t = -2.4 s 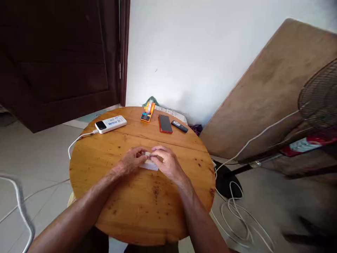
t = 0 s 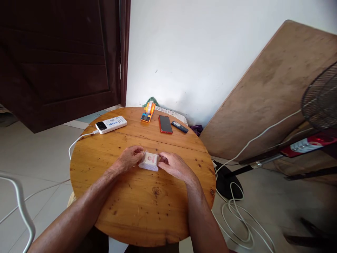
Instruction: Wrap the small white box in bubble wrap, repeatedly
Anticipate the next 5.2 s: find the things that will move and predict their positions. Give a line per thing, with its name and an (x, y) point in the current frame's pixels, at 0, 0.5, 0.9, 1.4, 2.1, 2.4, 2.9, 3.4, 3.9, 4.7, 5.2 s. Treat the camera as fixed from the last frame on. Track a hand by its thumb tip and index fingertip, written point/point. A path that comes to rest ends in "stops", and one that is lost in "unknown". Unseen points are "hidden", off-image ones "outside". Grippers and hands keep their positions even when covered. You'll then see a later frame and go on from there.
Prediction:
left hand: (144, 155)/(145, 153) (138, 149)/(137, 144) (141, 150)/(140, 147) (145, 154)/(145, 152) (125, 139)/(128, 139) (123, 139)/(127, 139) (121, 137)/(128, 138) (127, 140)/(133, 140) (134, 140)/(142, 142) (138, 142)/(144, 145) (139, 143)/(145, 145)
right hand: (159, 163)/(158, 163) (163, 160)/(159, 159) (163, 161)/(159, 161) (158, 161)/(159, 165) (168, 158)/(166, 158) (167, 157)/(165, 157) (167, 153)/(165, 150) (165, 155)/(162, 155) (156, 154)/(153, 151) (151, 158)/(149, 157) (151, 158)/(148, 152)

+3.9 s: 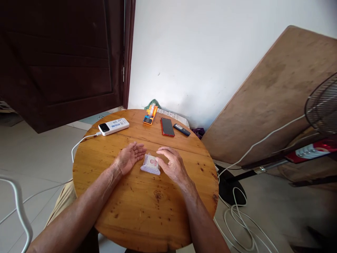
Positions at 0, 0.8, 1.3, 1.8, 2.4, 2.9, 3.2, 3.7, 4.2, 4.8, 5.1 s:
left hand: (136, 142)/(144, 145) (140, 145)/(146, 147) (141, 146)/(147, 148) (142, 146)/(146, 148) (147, 150)/(147, 149) (149, 154)/(148, 152) (150, 157)/(149, 153) stops
right hand: (158, 157)/(155, 154) (153, 161)/(151, 160) (153, 161)/(150, 154) (152, 160)/(150, 158) (153, 159)/(151, 161) (155, 158)/(152, 162) (156, 158)/(153, 162) stops

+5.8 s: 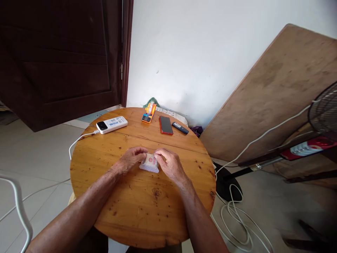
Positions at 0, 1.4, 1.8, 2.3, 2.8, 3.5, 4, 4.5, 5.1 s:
small white box with red logo: (150, 161) (147, 175) (147, 175) (147, 175) (146, 176) (143, 180) (143, 179) (147, 178) (151, 180)
left hand: (149, 156)/(148, 154) (152, 160)/(150, 158) (151, 161)/(151, 162) (150, 160)/(151, 161) (151, 160)/(152, 159) (152, 161)/(150, 164) (151, 159)/(149, 162) (151, 164)/(151, 166) (149, 164)/(152, 165)
right hand: (157, 154)/(154, 158) (165, 147)/(162, 149) (158, 152)/(160, 142) (154, 160)/(151, 157) (158, 155)/(158, 161) (166, 147)/(165, 146) (161, 153)/(162, 141) (163, 149)/(164, 140) (164, 149)/(163, 147)

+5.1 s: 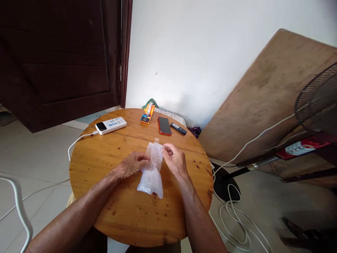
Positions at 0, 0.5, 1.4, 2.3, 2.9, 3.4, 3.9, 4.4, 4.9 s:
left hand: (148, 164)/(151, 165) (148, 162)/(150, 160) (147, 161)/(149, 157) (146, 165)/(150, 162) (146, 165)/(150, 161) (146, 165)/(150, 161) (146, 164)/(150, 162) (146, 164)/(151, 160) (143, 161)/(148, 158)
right hand: (163, 149)/(162, 147) (161, 154)/(163, 142) (160, 154)/(157, 146) (159, 157)/(154, 149) (159, 158)/(154, 150) (159, 157)/(154, 150) (160, 156)/(154, 151) (154, 156)/(154, 148) (164, 155)/(157, 152)

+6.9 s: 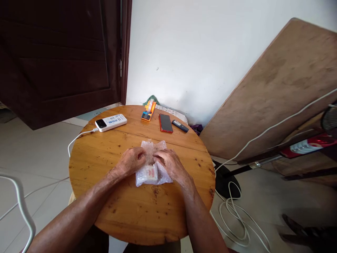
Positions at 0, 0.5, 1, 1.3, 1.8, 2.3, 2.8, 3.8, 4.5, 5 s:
left hand: (142, 157)/(145, 159) (134, 151)/(136, 152) (132, 149)/(136, 145) (139, 151)/(143, 150) (130, 148)/(134, 149) (142, 153)/(146, 150) (138, 155)/(142, 155) (140, 158)/(140, 161) (141, 158)/(142, 161) (141, 159)/(143, 161)

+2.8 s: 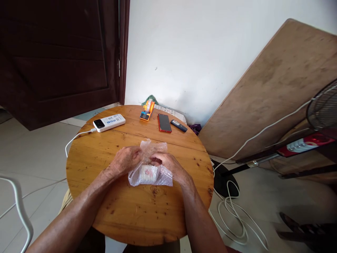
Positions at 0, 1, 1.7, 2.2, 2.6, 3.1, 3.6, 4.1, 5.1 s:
clear bubble wrap sheet: (151, 164) (151, 165) (151, 165) (150, 166) (150, 165) (148, 163) (146, 162) (147, 166) (146, 172)
left hand: (137, 156)/(141, 155) (138, 158)/(138, 161) (139, 158)/(141, 161) (140, 159)/(141, 161) (140, 158)/(141, 161) (133, 150)/(136, 151) (130, 148)/(133, 145) (135, 151)/(142, 148) (131, 152)/(136, 147)
right hand: (152, 162)/(149, 163) (153, 162)/(149, 163) (153, 162)/(149, 160) (155, 160)/(151, 160) (156, 162)/(151, 161) (157, 161)/(154, 162) (159, 159)/(154, 153) (157, 157)/(152, 152) (160, 155)/(158, 151)

